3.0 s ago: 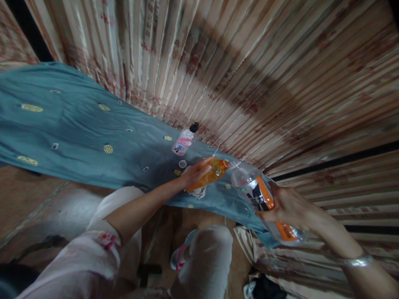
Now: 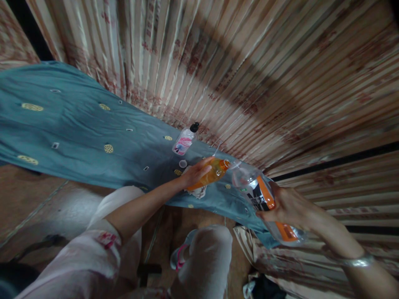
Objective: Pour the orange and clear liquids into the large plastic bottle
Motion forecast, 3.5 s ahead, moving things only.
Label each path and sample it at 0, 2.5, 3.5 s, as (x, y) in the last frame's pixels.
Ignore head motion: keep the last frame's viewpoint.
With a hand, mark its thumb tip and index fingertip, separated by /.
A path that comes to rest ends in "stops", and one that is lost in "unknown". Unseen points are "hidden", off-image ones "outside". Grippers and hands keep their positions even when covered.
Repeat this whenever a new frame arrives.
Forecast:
large clear bottle with orange label: (267, 202) (263, 202) (231, 205)
right hand: (258, 212)/(274, 204) (253, 211)/(267, 204) (223, 212)/(230, 202)

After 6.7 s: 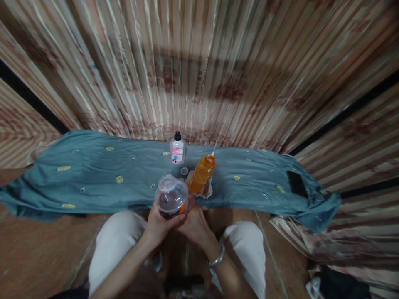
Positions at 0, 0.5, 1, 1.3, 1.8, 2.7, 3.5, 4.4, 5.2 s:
orange translucent bottle: (202, 174) (202, 174) (202, 174) (202, 174) (197, 170) (199, 187) (205, 219) (199, 171) (202, 169)
large clear bottle with orange label: (173, 199) (157, 166) stops
white wiping cloth: (202, 191) (202, 191) (202, 191) (202, 191) (207, 184) (253, 200) (209, 274) (218, 174) (222, 157)
right hand: (165, 220)/(171, 193) (183, 232)/(190, 206) (203, 202)/(205, 192) (205, 183)/(208, 176) (191, 184)/(194, 177) (210, 186)/(203, 178) (205, 202)/(196, 202) (204, 161)/(197, 162) (206, 161)/(203, 161)

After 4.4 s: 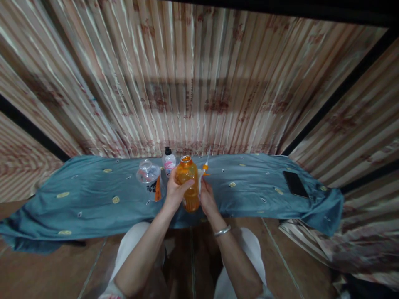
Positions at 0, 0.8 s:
white wiping cloth: (200, 183) (202, 171)

